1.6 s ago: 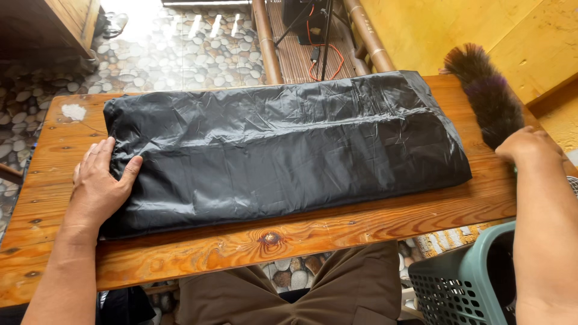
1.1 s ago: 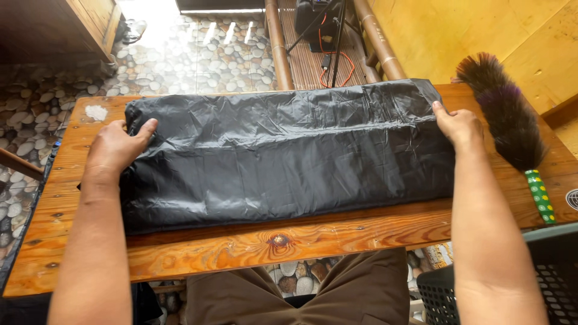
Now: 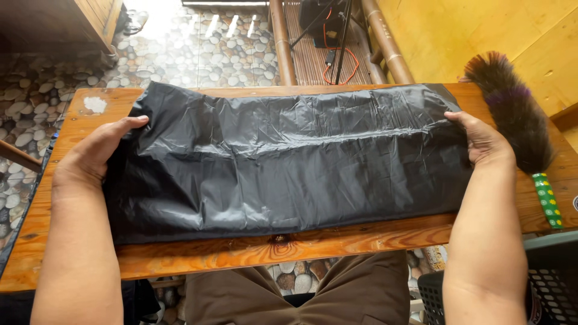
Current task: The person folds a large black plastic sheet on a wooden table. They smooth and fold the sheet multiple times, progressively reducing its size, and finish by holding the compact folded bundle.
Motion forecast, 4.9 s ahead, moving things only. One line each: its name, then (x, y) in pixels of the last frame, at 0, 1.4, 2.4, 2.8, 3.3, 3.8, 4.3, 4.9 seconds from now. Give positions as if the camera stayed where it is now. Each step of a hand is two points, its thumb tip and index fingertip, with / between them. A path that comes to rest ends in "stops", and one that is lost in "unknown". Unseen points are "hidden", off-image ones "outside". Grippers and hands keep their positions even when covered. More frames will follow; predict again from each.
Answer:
black plastic sheet with silver stripe: (294, 162) (296, 138) (292, 160) (284, 158) (286, 151) (278, 159) (282, 154) (290, 155)
left hand: (146, 115)/(152, 124) (89, 149)/(85, 137) (194, 244)/(198, 197) (188, 221)/(193, 195) (231, 215)/(230, 174) (235, 203)/(240, 189) (268, 208)/(263, 153) (251, 134)/(246, 102)
right hand: (444, 113)/(441, 117) (529, 151)/(508, 128) (283, 183)/(279, 152) (269, 222)/(265, 161) (258, 205)/(253, 168) (348, 218)/(334, 180) (380, 165)/(369, 155) (376, 124)/(374, 115)

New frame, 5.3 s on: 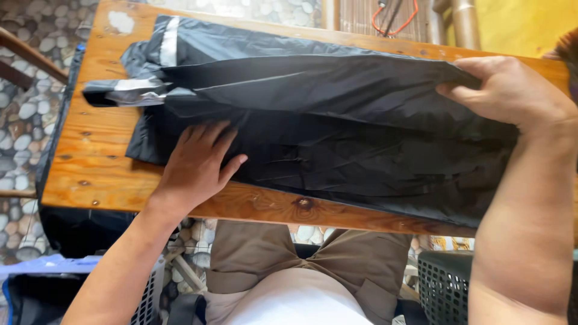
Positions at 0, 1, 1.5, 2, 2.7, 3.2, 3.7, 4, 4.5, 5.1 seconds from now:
black plastic sheet with silver stripe: (316, 122) (319, 106) (311, 108) (316, 109) (314, 124) (325, 122) (328, 116) (329, 118) (323, 120) (329, 119)
left hand: (244, 158)/(234, 132) (280, 140)/(275, 113) (275, 140)/(278, 107) (265, 135)/(274, 118) (196, 165)/(188, 130) (157, 122)/(144, 117) (277, 147)/(271, 108) (259, 153)/(241, 113) (240, 157)/(219, 112) (254, 198)/(259, 139)
right hand: (442, 90)/(456, 65) (348, 58)/(350, 53) (365, 40)/(364, 32) (372, 56)/(353, 45) (341, 103)/(327, 94) (300, 191)/(292, 151) (294, 154)/(295, 122) (392, 143)/(415, 119) (464, 146)/(487, 132) (341, 200)/(343, 153)

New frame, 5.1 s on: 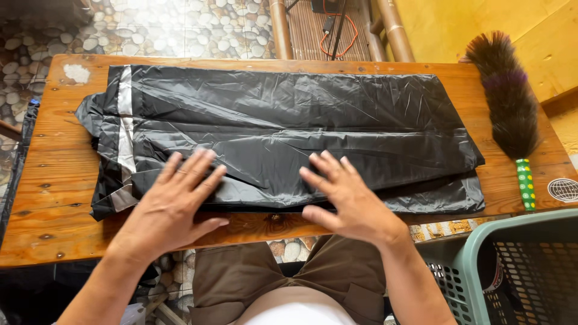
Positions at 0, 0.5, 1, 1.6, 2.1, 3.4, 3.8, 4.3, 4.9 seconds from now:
black plastic sheet with silver stripe: (284, 137) (285, 136) (286, 135) (276, 122) (272, 114) (285, 110) (290, 109) (287, 108) (304, 110)
left hand: (226, 222)/(222, 165) (232, 218)/(229, 173) (207, 207)/(217, 164) (117, 198)/(60, 133) (131, 133)/(123, 120) (143, 83)/(122, 109) (138, 81)/(122, 106) (133, 76)/(119, 98) (125, 76)/(120, 100)
right hand: (308, 209)/(303, 166) (347, 202)/(320, 171) (344, 189)/(324, 167) (347, 142)/(341, 132) (343, 105)/(343, 107) (428, 83)/(439, 89) (423, 80)/(436, 88) (415, 75)/(425, 67) (169, 86)/(164, 64)

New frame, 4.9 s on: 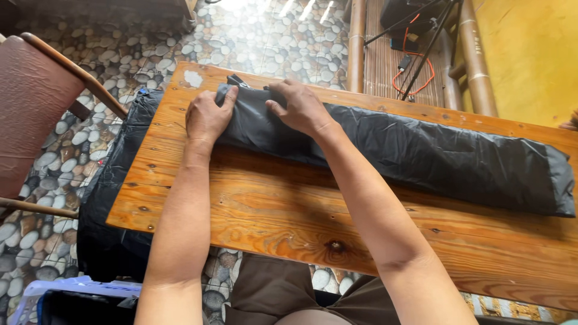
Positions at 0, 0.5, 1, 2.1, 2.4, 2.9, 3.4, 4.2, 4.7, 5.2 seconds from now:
black plastic sheet with silver stripe: (384, 147) (374, 148) (374, 146) (370, 146) (360, 143) (353, 143) (359, 145) (354, 144) (348, 146) (349, 144)
feather duster with green handle: (573, 120) (573, 120) (573, 120) (573, 120) (573, 120) (573, 120) (573, 120) (573, 120) outside (568, 150)
left hand: (235, 90)/(223, 108) (233, 87)/(223, 102) (236, 90)/(219, 96) (265, 108)/(258, 96) (264, 108)/(256, 96) (271, 112)/(256, 96) (271, 113)/(254, 96) (264, 116)/(249, 96) stops
right hand: (268, 104)/(268, 85) (257, 89)/(261, 90) (258, 92)/(263, 97) (292, 136)/(298, 111) (369, 136)/(379, 115) (463, 137)/(479, 124) (477, 143)/(498, 129) (508, 144)/(509, 131) outside (521, 259)/(533, 236)

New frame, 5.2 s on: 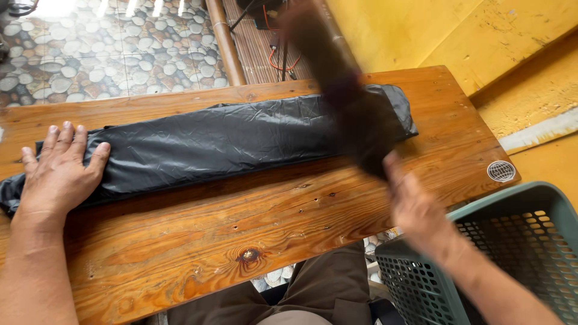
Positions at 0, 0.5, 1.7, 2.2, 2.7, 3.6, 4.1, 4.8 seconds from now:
feather duster with green handle: (352, 113) (416, 114) (184, 204) (319, 126) (418, 115) (439, 99) stops
left hand: (107, 146)/(82, 130) (109, 146)/(81, 130) (85, 143)/(71, 121) (92, 140)/(81, 126) (95, 142)/(82, 128) (94, 144)/(78, 128) stops
right hand: (395, 192)/(395, 171) (440, 185)/(442, 154) (299, 249)/(280, 213) (368, 178)/(362, 152) (435, 154)/(436, 138) (360, 81)/(363, 85) (355, 86)/(355, 80) (357, 84)/(354, 74)

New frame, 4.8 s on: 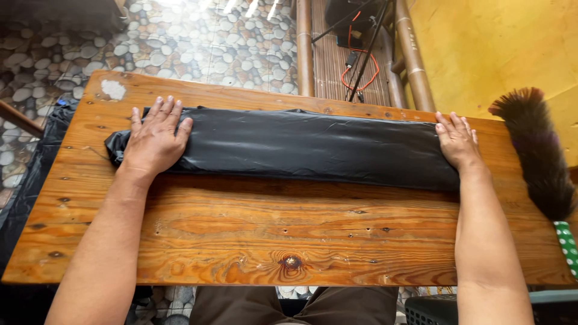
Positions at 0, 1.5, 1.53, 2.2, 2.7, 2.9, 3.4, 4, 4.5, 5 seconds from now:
black plastic sheet with silver stripe: (298, 146) (298, 149) (297, 147) (302, 145) (298, 145) (299, 144) (303, 145) (308, 150) (307, 150) (316, 151)
left hand: (190, 121)/(179, 102) (258, 121)/(243, 94) (266, 125)/(251, 98) (244, 124)/(228, 105) (245, 121)/(227, 104) (245, 122)/(228, 104) (202, 120)/(190, 97) (199, 118)/(191, 100) (177, 106)/(179, 92) (108, 122)/(96, 143)
right hand: (439, 126)/(437, 115) (437, 127)/(437, 116) (438, 127)/(437, 116) (413, 116)/(420, 105) (368, 141)/(373, 121) (427, 139)/(436, 125) (439, 140)/(445, 127) (222, 143)/(221, 116) (185, 141)/(189, 116) (185, 141)/(189, 116)

